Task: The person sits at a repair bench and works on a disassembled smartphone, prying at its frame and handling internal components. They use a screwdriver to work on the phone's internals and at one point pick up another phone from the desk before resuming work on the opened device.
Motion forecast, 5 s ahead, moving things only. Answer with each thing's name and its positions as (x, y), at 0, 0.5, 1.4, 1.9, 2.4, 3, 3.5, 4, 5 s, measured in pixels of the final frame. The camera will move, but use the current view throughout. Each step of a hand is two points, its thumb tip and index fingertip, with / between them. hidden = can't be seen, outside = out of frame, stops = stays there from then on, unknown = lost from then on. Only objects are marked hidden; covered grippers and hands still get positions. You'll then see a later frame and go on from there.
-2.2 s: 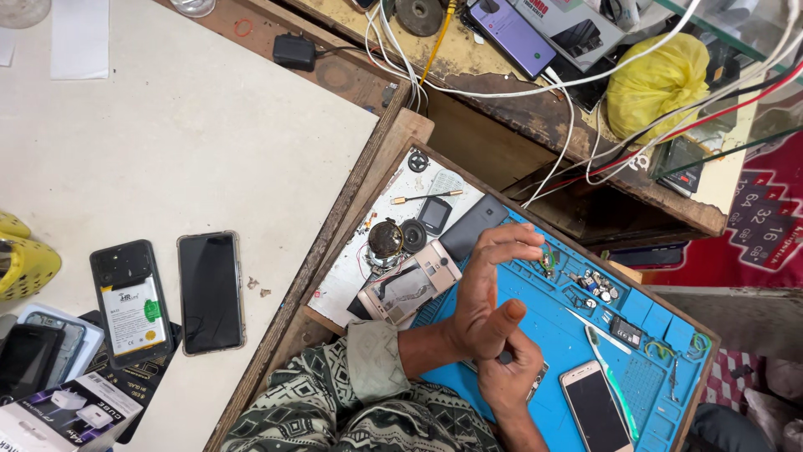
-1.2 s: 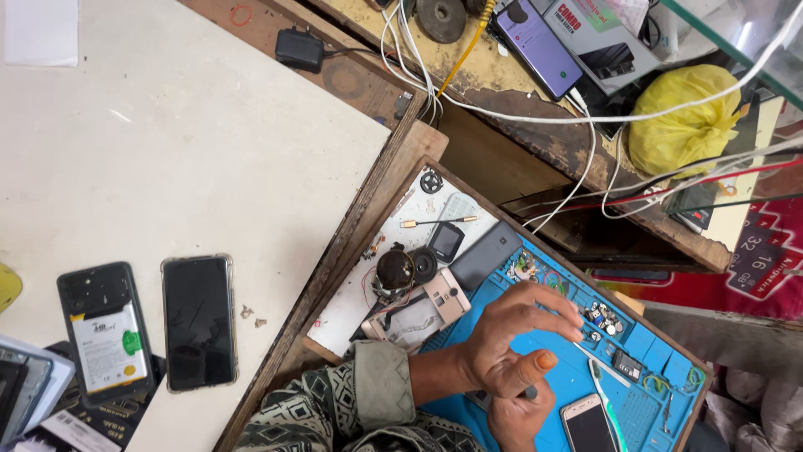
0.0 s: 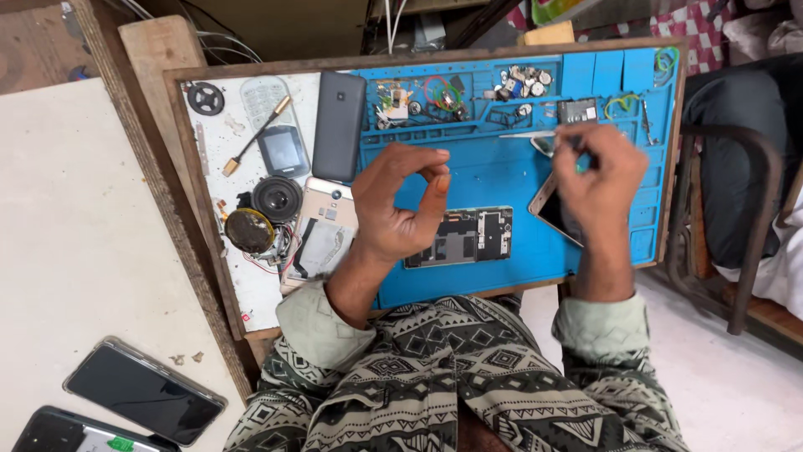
copper precision screwdriver: (575, 156) (547, 132) (675, 120) (583, 118) (517, 96) (520, 146) (480, 132) (501, 142) (485, 168)
left hand: (449, 172)/(442, 153) (472, 174)/(471, 164) (527, 439)/(538, 403) (498, 278)/(497, 248) (446, 283)/(446, 231) (463, 226)/(447, 202) (433, 177)/(429, 162) (451, 184)/(444, 164) (445, 181)/(437, 175)
right hand: (558, 142)/(554, 136) (565, 132)/(553, 124) (676, 127)/(673, 114) (590, 111)/(575, 102) (513, 111)/(521, 96) (510, 144)/(531, 138) (468, 140)/(487, 129) (486, 138)/(509, 126) (467, 172)/(490, 150)

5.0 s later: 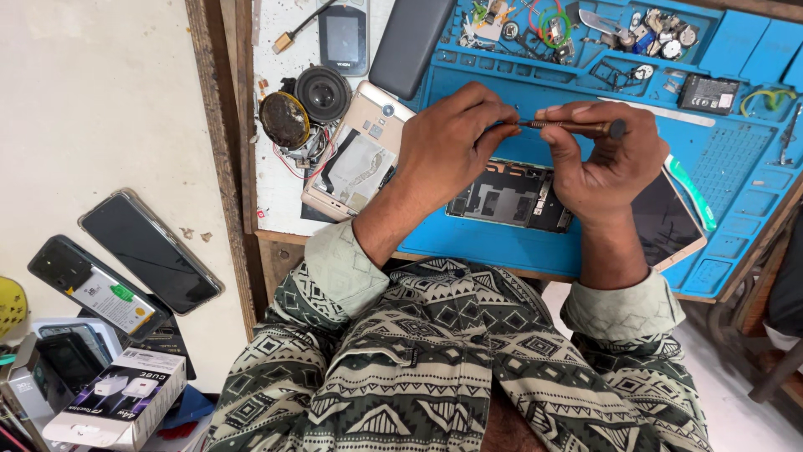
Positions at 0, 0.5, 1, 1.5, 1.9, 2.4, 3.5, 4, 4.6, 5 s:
opened smartphone with green frame: (509, 193) (509, 193) (517, 194) (514, 164) stops
copper precision screwdriver: (571, 127) (589, 125) (695, 199) (667, 160) (654, 148) (631, 149) (633, 141) stops
left hand: (515, 129)/(510, 119) (536, 148)/(534, 121) (521, 238)/(561, 182) (527, 206)/(562, 169) (531, 207)/(562, 167) (535, 202)/(562, 165) (529, 205)/(563, 173) (531, 205)/(563, 175) (534, 205)/(556, 181) (535, 202)/(528, 203)
right hand: (547, 125)/(586, 106) (569, 141)/(643, 116) (674, 169)/(772, 185) (640, 161)/(720, 169) (628, 145)/(708, 148) (596, 148)/(668, 147) (596, 151)/(678, 146) (592, 152)/(675, 143) (596, 144)/(672, 141) (591, 144)/(675, 137)

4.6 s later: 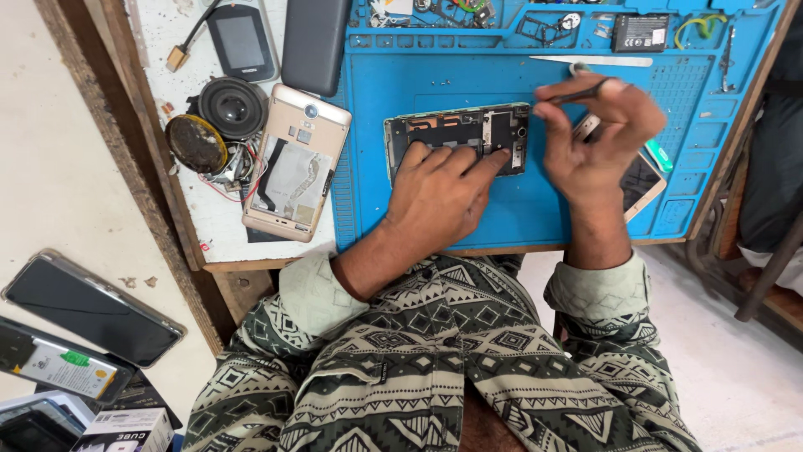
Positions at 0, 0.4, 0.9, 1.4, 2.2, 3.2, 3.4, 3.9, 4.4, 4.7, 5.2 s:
opened smartphone with green frame: (457, 144) (457, 146) (457, 145) (457, 144) (456, 146) (458, 146) (458, 146) (462, 156) (495, 166) stops
copper precision screwdriver: (571, 97) (566, 100) (570, 99) (566, 103) (565, 101) (595, 108) (593, 111) (592, 133) (585, 164) (586, 170) (581, 174)
left hand: (487, 182)/(503, 153) (486, 179)/(479, 181) (486, 177)/(477, 181) (487, 181)/(477, 181) (487, 182)/(477, 180) (491, 184)/(488, 111) (491, 186)/(487, 109) (473, 195)/(466, 120) (475, 174)/(497, 153) (479, 174)/(511, 160) (483, 183)/(527, 169)
right hand: (534, 108)/(607, 92) (529, 108)/(610, 86) (544, 97)/(611, 90) (537, 100)/(602, 97) (538, 103)/(595, 98) (557, 110)/(642, 103) (561, 109)/(645, 103) (586, 127)/(587, 107) (547, 158)/(547, 150) (547, 161)/(548, 152) (545, 163)/(547, 156)

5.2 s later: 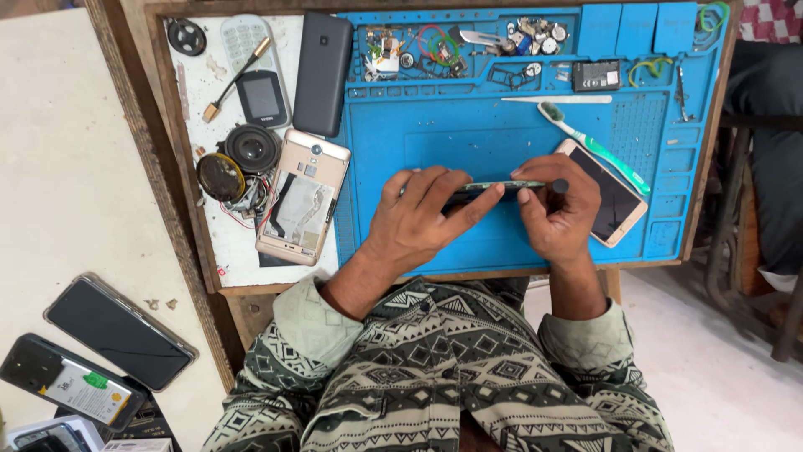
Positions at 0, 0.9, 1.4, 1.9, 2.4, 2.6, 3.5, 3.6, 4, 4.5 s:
opened smartphone with green frame: (477, 193) (479, 188) (481, 188) (480, 188) (476, 186) (475, 194) (473, 208) (473, 207) (466, 200) (460, 195)
copper precision screwdriver: (555, 193) (542, 224) (532, 229) (530, 231) (527, 226) (556, 209) (554, 240) (553, 239) (547, 244) (536, 236)
left hand: (465, 203)/(500, 186) (457, 196)/(478, 185) (459, 191)/(475, 188) (461, 194)/(475, 187) (459, 197)/(476, 183) (462, 203)/(474, 193) (471, 217)/(478, 206) stops
right hand: (522, 186)/(523, 179) (523, 185)/(517, 185) (527, 183)/(515, 184) (519, 177)/(502, 176) (526, 178)/(503, 174) (512, 194)/(527, 172) (512, 218)/(525, 202) (511, 219)/(526, 202) (502, 218)/(518, 203) (499, 207)/(513, 196)

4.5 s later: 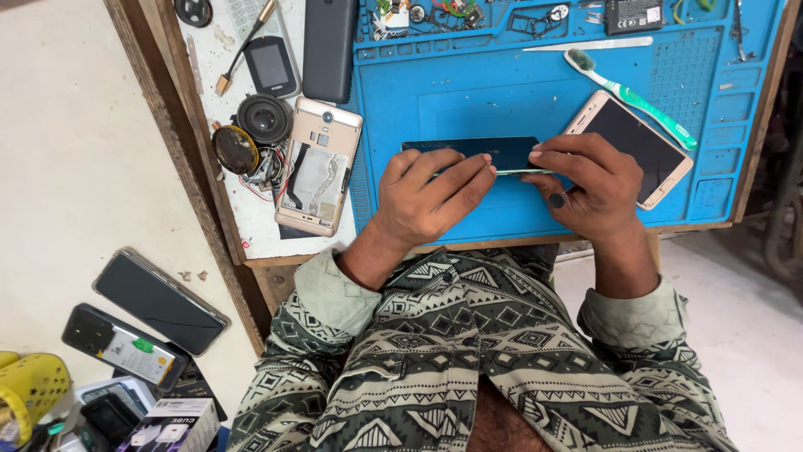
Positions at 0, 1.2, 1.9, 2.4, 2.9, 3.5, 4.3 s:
opened smartphone with green frame: (477, 157) (512, 173) (509, 180) (508, 185) (507, 159) (518, 172) (500, 172)
copper precision screwdriver: (561, 198) (616, 160) (639, 157) (640, 159) (626, 155) (611, 148) (638, 143)
left hand: (482, 175)/(490, 166) (491, 163)/(506, 126) (481, 159)/(498, 137) (480, 163)/(501, 145) (476, 159)/(482, 119) (506, 203)/(513, 193) (484, 185)/(479, 168)
right hand: (521, 169)/(535, 157) (566, 140)/(576, 115) (595, 153)/(575, 124) (591, 159)/(576, 133) (563, 152)/(573, 115) (562, 144)/(556, 124) (606, 143)/(625, 91)

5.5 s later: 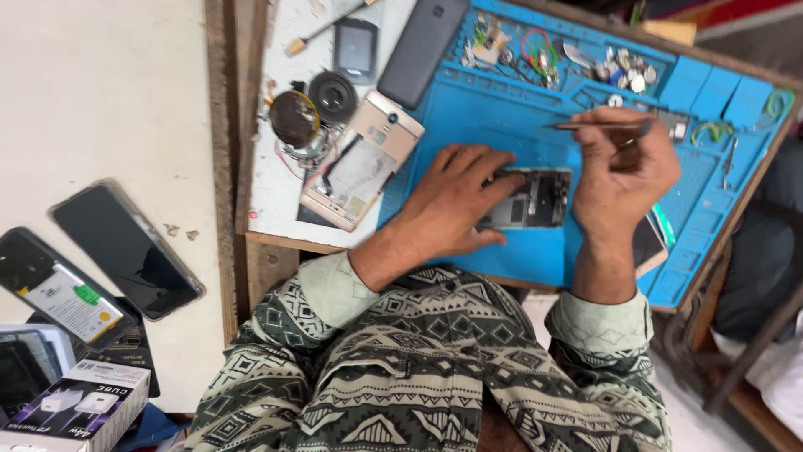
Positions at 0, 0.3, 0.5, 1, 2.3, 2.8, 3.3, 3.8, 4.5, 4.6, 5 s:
opened smartphone with green frame: (504, 197) (508, 182) (511, 181) stops
copper precision screwdriver: (600, 126) (620, 171) (595, 185) (574, 187) (565, 202) (578, 194) (575, 192) (574, 190) (572, 183) stops
left hand: (498, 238)/(516, 182) (501, 223)/(517, 173) (515, 215)/(517, 178) (518, 202)/(515, 184) (514, 203)/(514, 184) (511, 210)/(516, 181) (514, 207)/(515, 182) (510, 216)/(519, 178) (498, 227)/(535, 154) (490, 230)/(535, 156) (480, 222)/(524, 153)
right hand: (575, 124)/(589, 120) (602, 160)/(650, 145) (599, 178)/(668, 171) (579, 193)/(632, 193) (559, 204)/(615, 212) (565, 194)/(618, 206) (558, 192)/(610, 204) (541, 188)/(593, 193) (532, 188)/(600, 176) (534, 186)/(597, 180) (532, 189)/(593, 184)

